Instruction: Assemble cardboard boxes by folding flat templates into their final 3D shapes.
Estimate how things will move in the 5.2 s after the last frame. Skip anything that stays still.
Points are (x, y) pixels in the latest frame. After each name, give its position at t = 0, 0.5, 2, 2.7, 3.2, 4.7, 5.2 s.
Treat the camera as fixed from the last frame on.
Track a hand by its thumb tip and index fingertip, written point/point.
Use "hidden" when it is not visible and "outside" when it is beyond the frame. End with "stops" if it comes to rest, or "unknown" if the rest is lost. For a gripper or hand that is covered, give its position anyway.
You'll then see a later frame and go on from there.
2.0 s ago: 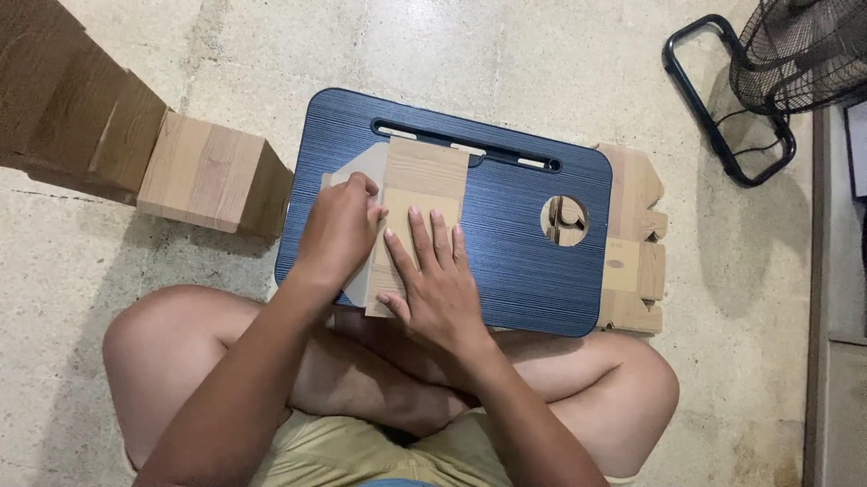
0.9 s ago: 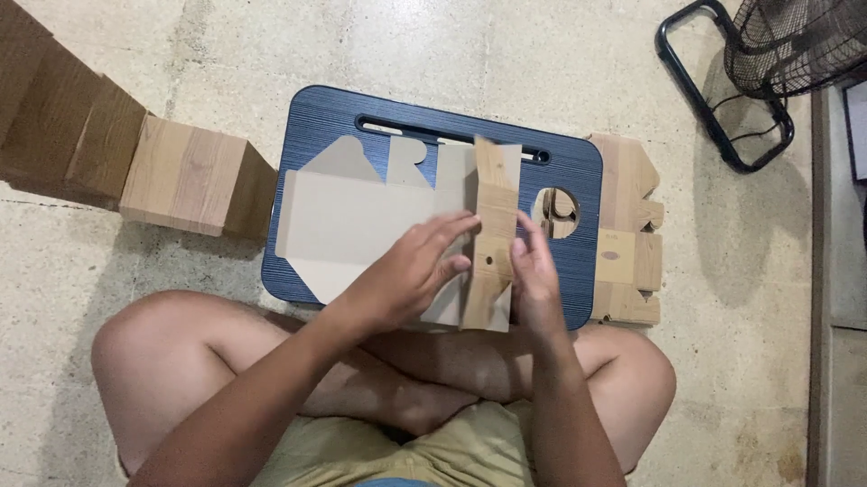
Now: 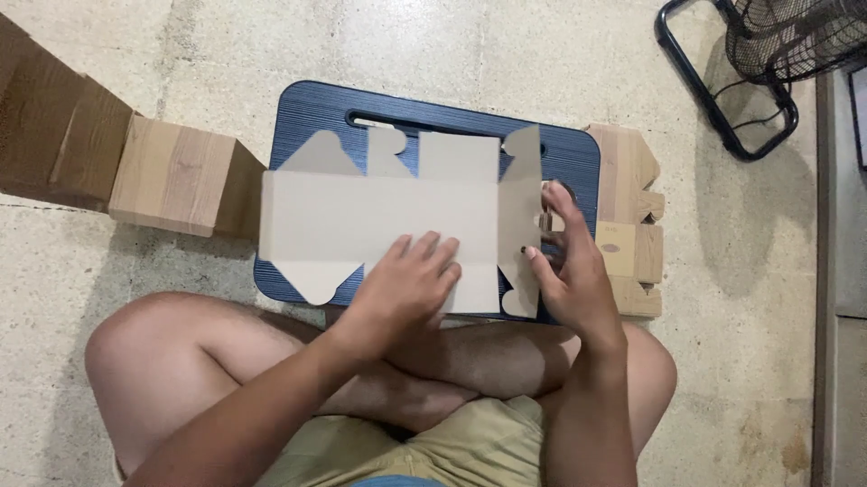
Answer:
wood-grain cardboard box template: (413, 219) (396, 210) (387, 215) (392, 212) (396, 209) (386, 212) (387, 227)
left hand: (441, 310)/(458, 269) (407, 240)/(421, 228) (434, 252)/(446, 253) (329, 312)/(371, 242) (373, 217)/(388, 200) (433, 204)/(422, 199) (442, 223)/(430, 219)
right hand: (534, 248)/(555, 179) (502, 275)/(499, 270) (462, 257)/(463, 258) (459, 257)/(460, 264) (446, 273)/(450, 269) (506, 203)/(509, 209) (494, 222)/(498, 222)

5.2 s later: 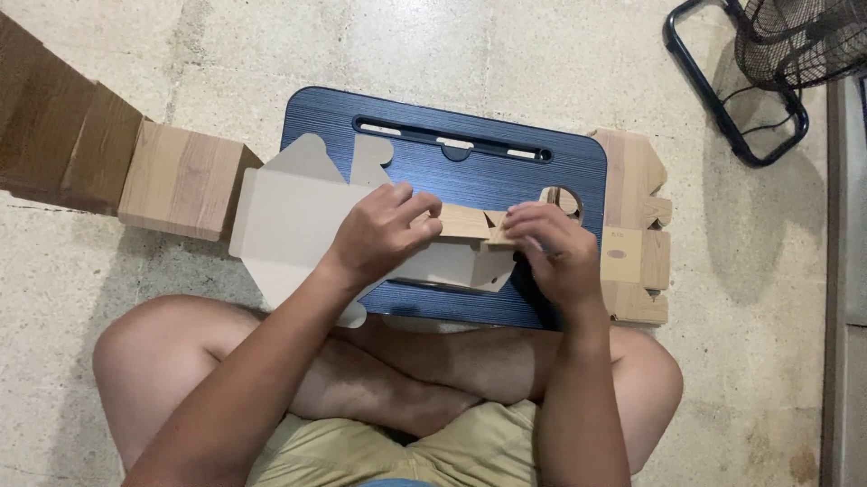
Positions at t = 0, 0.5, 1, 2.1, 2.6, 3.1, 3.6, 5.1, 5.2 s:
wood-grain cardboard box template: (390, 233) (388, 235) (389, 237) (389, 248) (393, 248) (401, 239) (400, 236) (424, 231) (425, 231)
left hand: (445, 229)/(434, 225) (441, 226)/(426, 222) (441, 223)/(430, 217) (449, 224)/(439, 227) (446, 214)/(442, 210) (386, 250)/(394, 229) (336, 348)/(381, 287) (452, 223)/(459, 222) (452, 221)/(456, 219)
right hand: (497, 229)/(501, 228) (498, 243)/(495, 235) (509, 223)/(512, 231) (471, 242)/(464, 244) (477, 224)/(466, 225) (488, 202)/(480, 197) (471, 311)/(467, 295) (493, 244)/(473, 229) (496, 245)/(473, 230)

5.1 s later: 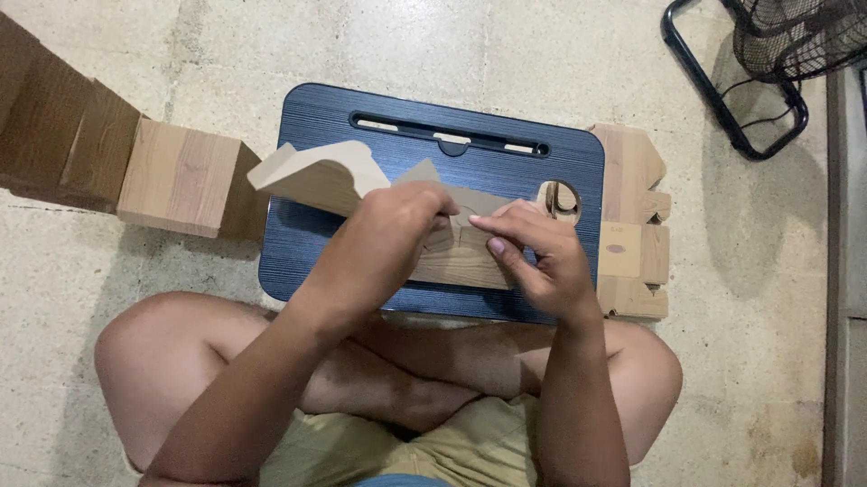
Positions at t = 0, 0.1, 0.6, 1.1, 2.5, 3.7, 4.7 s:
wood-grain cardboard box template: (420, 223) (421, 223) (424, 225) (423, 218) (445, 207) (479, 242) (474, 241)
left hand: (448, 215)/(455, 213) (448, 213)/(451, 211) (456, 224)/(460, 221) (454, 232)/(452, 226) (476, 302)/(447, 194) (444, 321)/(458, 249) (468, 269)/(451, 228)
right hand: (489, 235)/(468, 221) (491, 236)/(469, 221) (482, 246)/(468, 231) (480, 249)/(472, 232) (493, 265)/(493, 240) (529, 242)/(498, 249) (476, 243)/(467, 255)

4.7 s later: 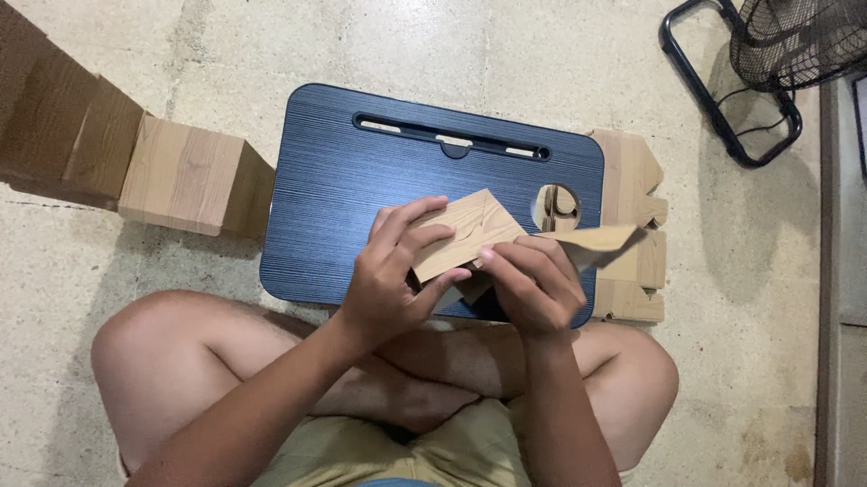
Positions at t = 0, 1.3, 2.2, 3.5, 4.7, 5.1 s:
wood-grain cardboard box template: (477, 243) (493, 250) (475, 221) (467, 209) (485, 245) (476, 237)
left hand: (471, 271)/(455, 231) (471, 279)/(463, 223) (412, 206)/(413, 194) (455, 282)/(398, 161) (460, 313)/(446, 190) (454, 283)/(415, 158)
right hand: (479, 245)/(470, 258) (491, 263)/(478, 273) (468, 292)/(464, 253) (496, 271)/(516, 268) (495, 298)/(534, 274) (503, 291)/(525, 281)

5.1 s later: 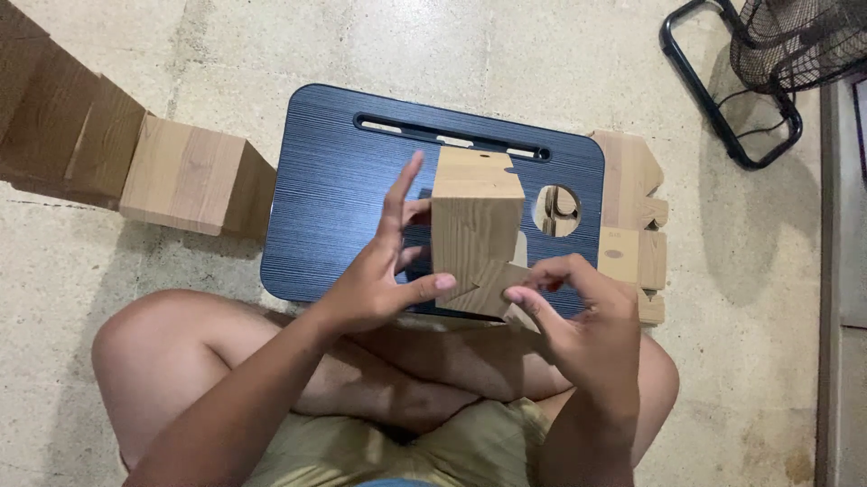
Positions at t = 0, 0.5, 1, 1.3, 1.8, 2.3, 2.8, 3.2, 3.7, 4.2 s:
wood-grain cardboard box template: (478, 237) (477, 252) (471, 256) (470, 259) (475, 262) (445, 224) (441, 190) (479, 222) (483, 214) (474, 210)
left hand: (457, 283)/(417, 158) (452, 322)/(446, 183) (446, 305)/(447, 190) (449, 313)/(450, 192) (448, 321)/(456, 201) (422, 288)/(398, 154) (408, 249)/(349, 146) (452, 285)/(414, 180) (445, 275)/(402, 184) (444, 268)/(392, 177)
right hand: (505, 291)/(527, 282) (500, 297)/(506, 299) (512, 309)/(520, 308) (509, 309)/(520, 313) (507, 309)/(517, 305) (509, 379)/(529, 260) (549, 255)/(544, 251) (498, 278)/(518, 277) (524, 285)/(538, 265) (538, 271)/(533, 274)

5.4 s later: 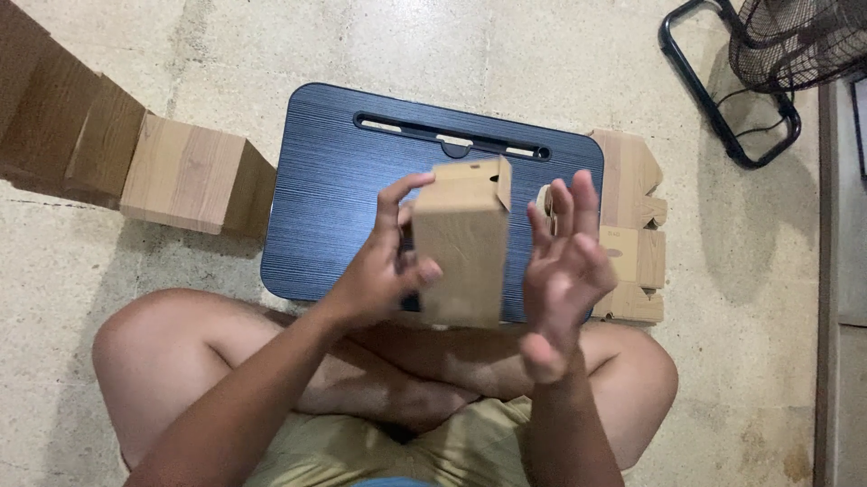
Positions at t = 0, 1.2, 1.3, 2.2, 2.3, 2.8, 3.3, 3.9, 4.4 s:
wood-grain cardboard box template: (462, 243) (452, 223) (455, 227) (468, 244) (471, 243) (476, 254) (456, 252) (451, 246) (441, 242)
left hand: (446, 275)/(425, 179) (443, 263)/(398, 143) (444, 267)/(413, 154) (446, 277)/(429, 160) (448, 287)/(432, 165) (461, 279)/(442, 174) (426, 243)/(435, 185) (416, 225)/(445, 183) (381, 208)/(442, 198)
right hand: (494, 352)/(550, 240) (477, 296)/(492, 202) (456, 283)/(499, 199) (501, 253)/(514, 212) (498, 255)/(515, 207) (547, 274)/(517, 192) (512, 302)/(503, 190) (508, 335)/(502, 193) (459, 343)/(489, 239)

